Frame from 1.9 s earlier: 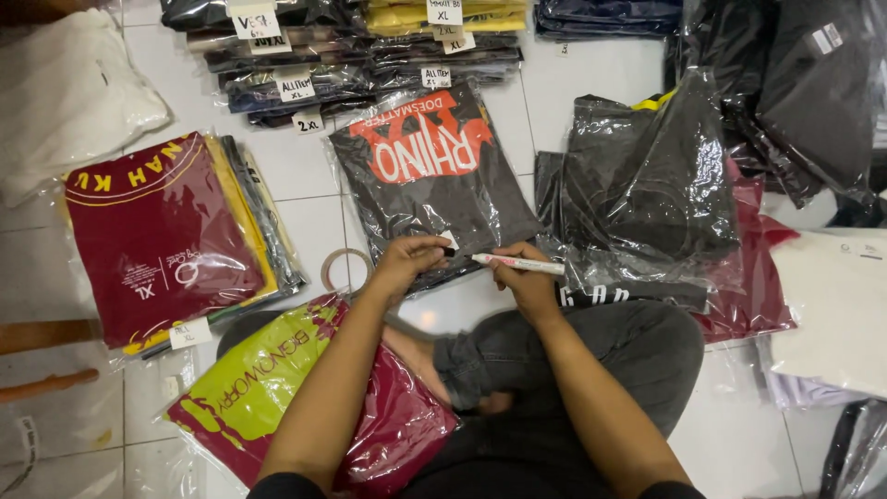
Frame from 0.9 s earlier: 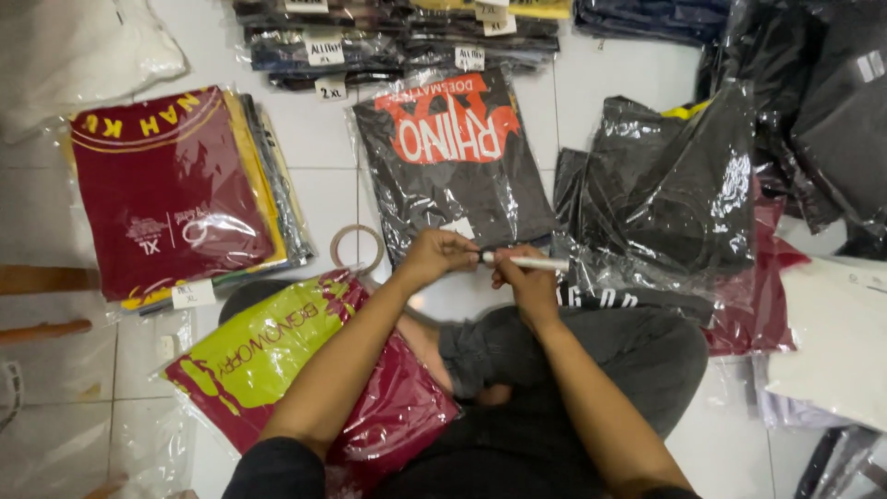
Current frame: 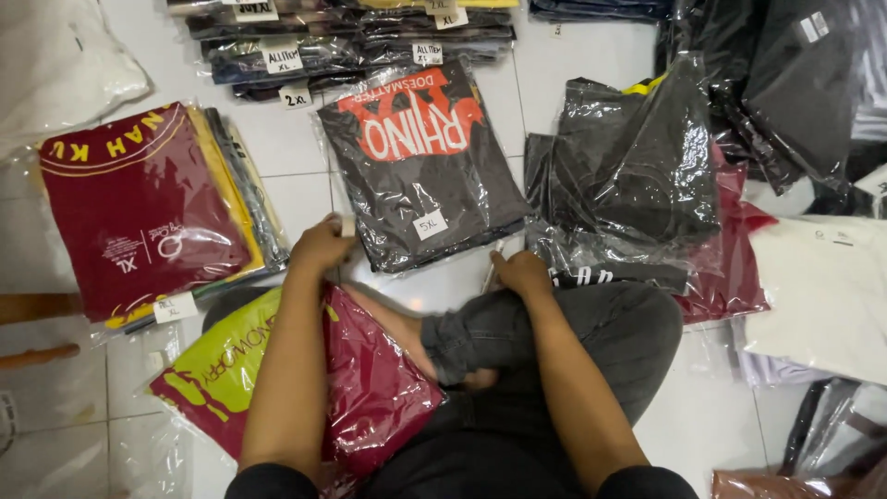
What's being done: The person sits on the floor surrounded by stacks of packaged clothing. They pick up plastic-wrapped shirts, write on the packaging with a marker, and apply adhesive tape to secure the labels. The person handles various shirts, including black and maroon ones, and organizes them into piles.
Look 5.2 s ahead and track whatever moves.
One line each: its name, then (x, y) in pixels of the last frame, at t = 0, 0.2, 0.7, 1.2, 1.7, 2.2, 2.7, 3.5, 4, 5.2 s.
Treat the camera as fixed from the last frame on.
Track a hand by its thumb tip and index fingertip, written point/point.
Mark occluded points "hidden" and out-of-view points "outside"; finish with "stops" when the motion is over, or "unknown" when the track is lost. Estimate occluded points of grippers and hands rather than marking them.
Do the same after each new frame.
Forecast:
roll of masking tape: (341, 229) (342, 204) (448, 269) (428, 286) (440, 294) (423, 269) (424, 279) (425, 282) (425, 285) (428, 289)
left hand: (357, 241)/(344, 235) (353, 219)/(349, 209) (432, 283)/(445, 279) (395, 256)/(406, 272) (436, 275)/(442, 261) (390, 246)/(414, 261) (409, 256)/(424, 266) (415, 257)/(419, 276) (416, 257)/(424, 277) (422, 262)/(428, 282)
right hand: (492, 256)/(502, 283) (494, 261)/(498, 281) (454, 276)/(450, 242) (452, 327)/(441, 267) (451, 288)/(441, 276) (441, 286)/(428, 272) (440, 279)/(425, 260) (438, 281)/(424, 282) (431, 285)/(427, 279) (439, 283)/(437, 280)

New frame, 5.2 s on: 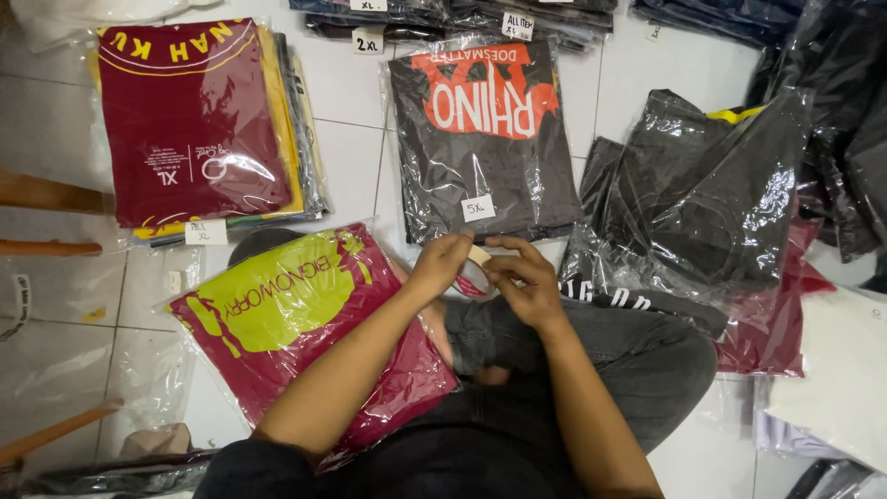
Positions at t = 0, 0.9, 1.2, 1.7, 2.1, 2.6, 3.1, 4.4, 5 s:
roll of masking tape: (474, 273) (475, 286) (476, 284) (480, 262) (497, 246) (477, 243) (461, 244) (456, 255) (485, 249)
left hand: (471, 243)/(471, 263) (478, 240)/(475, 275) (466, 231)/(471, 276) (468, 228)/(472, 254) (486, 259)/(464, 226) (490, 271)/(480, 254) (477, 271)/(471, 277) (480, 267)/(463, 286) (487, 242)/(486, 259)
right hand: (489, 270)/(488, 267) (502, 266)/(494, 280) (520, 267)/(507, 276) (526, 250)/(554, 221) (505, 251)/(511, 249) (500, 258)/(502, 260) (492, 267)/(489, 254) (489, 259)/(484, 267) (510, 255)/(510, 267)

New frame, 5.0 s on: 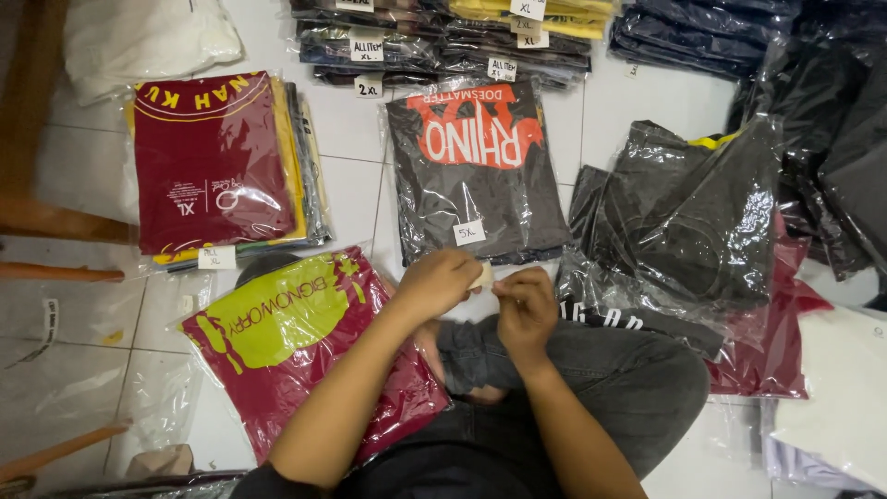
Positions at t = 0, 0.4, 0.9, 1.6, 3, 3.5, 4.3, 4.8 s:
roll of masking tape: (471, 274) (348, 199) (357, 229) stops
white 5XL paper label: (468, 233) (468, 233) (461, 234) (462, 238) (476, 243) (495, 259) stops
left hand: (473, 268)/(474, 285) (367, 215)/(369, 220) (463, 255)/(452, 219) (449, 234)/(450, 229) (466, 247)/(464, 234) (480, 266)/(482, 263) (475, 262)/(480, 259) (472, 262)/(475, 263)
right hand: (494, 279)/(494, 291) (556, 246)/(553, 234) (474, 236)/(483, 222) (466, 230)/(475, 209) (481, 240)/(499, 216) (503, 251)/(517, 229) (496, 261)/(525, 230) (515, 278)/(509, 252)

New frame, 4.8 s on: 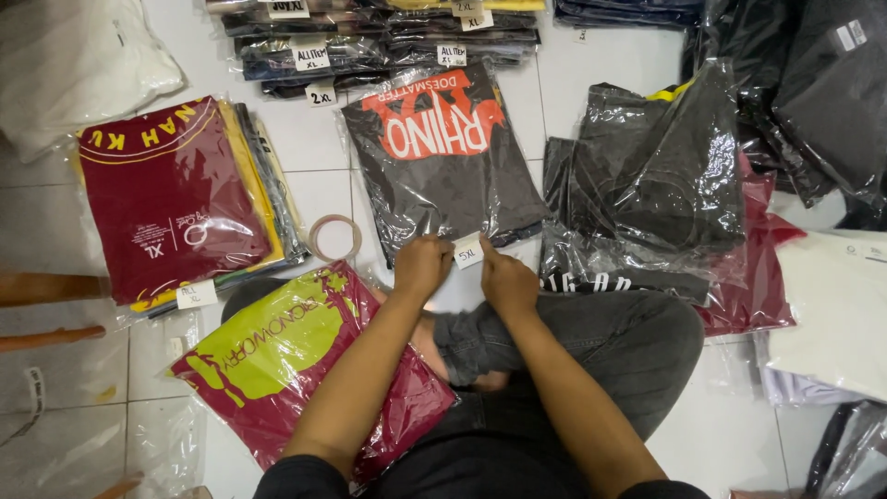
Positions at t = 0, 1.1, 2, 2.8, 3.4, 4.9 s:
bagged maroon shirt with lime print: (313, 371) (313, 371) (332, 349) (326, 353) (322, 362) (324, 347)
bagged black shirt with yellow print: (660, 159) (660, 159) (660, 159) (660, 159) (660, 159) (539, 284)
left hand: (447, 253)/(450, 254) (375, 253)/(378, 237) (352, 241)/(336, 251) (350, 248)/(330, 255) (333, 248)/(317, 272) (454, 243)/(463, 258)
right hand: (491, 262)/(481, 237) (470, 262)/(470, 262) (429, 348)/(423, 340) (428, 336)/(419, 329) (508, 309)/(505, 279) (564, 353)/(561, 331)

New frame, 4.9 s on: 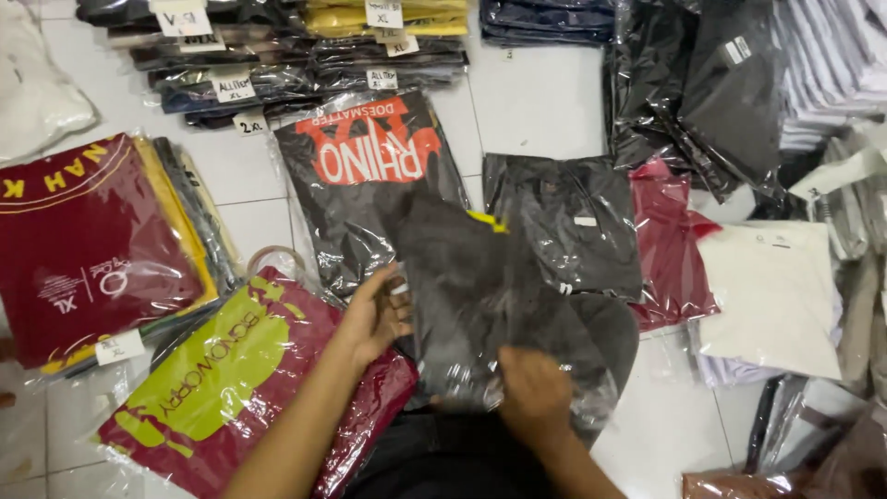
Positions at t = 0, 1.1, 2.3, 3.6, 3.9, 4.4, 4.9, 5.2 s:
bagged black shirt with yellow print: (478, 298) (456, 296) (421, 263) (407, 234) (417, 253) (427, 253) (371, 191) (355, 183)
left hand: (388, 266)/(401, 280) (352, 288)/(351, 225) (307, 233)/(293, 204) (391, 326)/(378, 303) (412, 338)/(393, 312) (420, 341)/(411, 309) (450, 320)/(423, 297) (368, 284)/(370, 263)
right hand: (501, 366)/(497, 345) (563, 273)/(558, 231) (497, 275)/(500, 246) (488, 217)/(494, 196) (492, 239)/(489, 230) (480, 244)/(485, 214) (442, 158)/(446, 152) (450, 238)/(464, 226)

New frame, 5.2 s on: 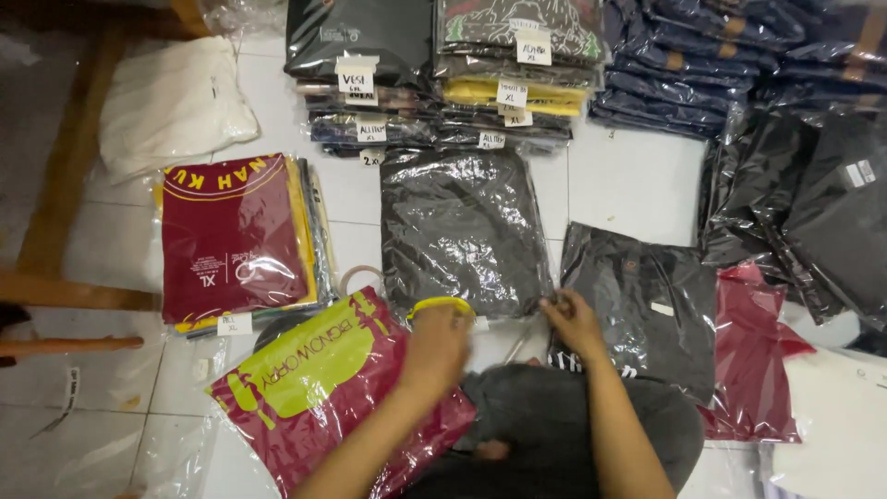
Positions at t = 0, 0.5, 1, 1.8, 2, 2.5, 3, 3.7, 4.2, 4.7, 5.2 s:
bagged maroon shirt with lime print: (340, 395) (340, 395) (340, 395) (340, 395) (340, 395) (340, 395) (340, 395) (340, 395) (340, 395) (340, 395) (355, 408)
stack of bagged shirts with RHINO print: (475, 213) (475, 213) (475, 213) (475, 213) (475, 213) (486, 317) (484, 322) (492, 324) (496, 316) stops
left hand: (464, 336)/(469, 317) (443, 323)/(452, 299) (455, 314)/(452, 280) (442, 321)/(450, 273) (450, 355)/(441, 290) (429, 344)/(404, 291) (412, 331)/(408, 296) (420, 303)/(423, 301) (416, 319)/(415, 315) (438, 326)/(430, 301) (294, 347)/(278, 354)
right hand: (540, 305)/(554, 296) (550, 308)/(562, 300) (463, 357)/(461, 338) (512, 327)/(515, 288) (520, 327)/(519, 288) (540, 322)/(561, 298) (555, 323)/(558, 296) (537, 303)/(536, 302) (522, 291)/(528, 294) (542, 313)/(526, 287) (436, 399)/(446, 396)

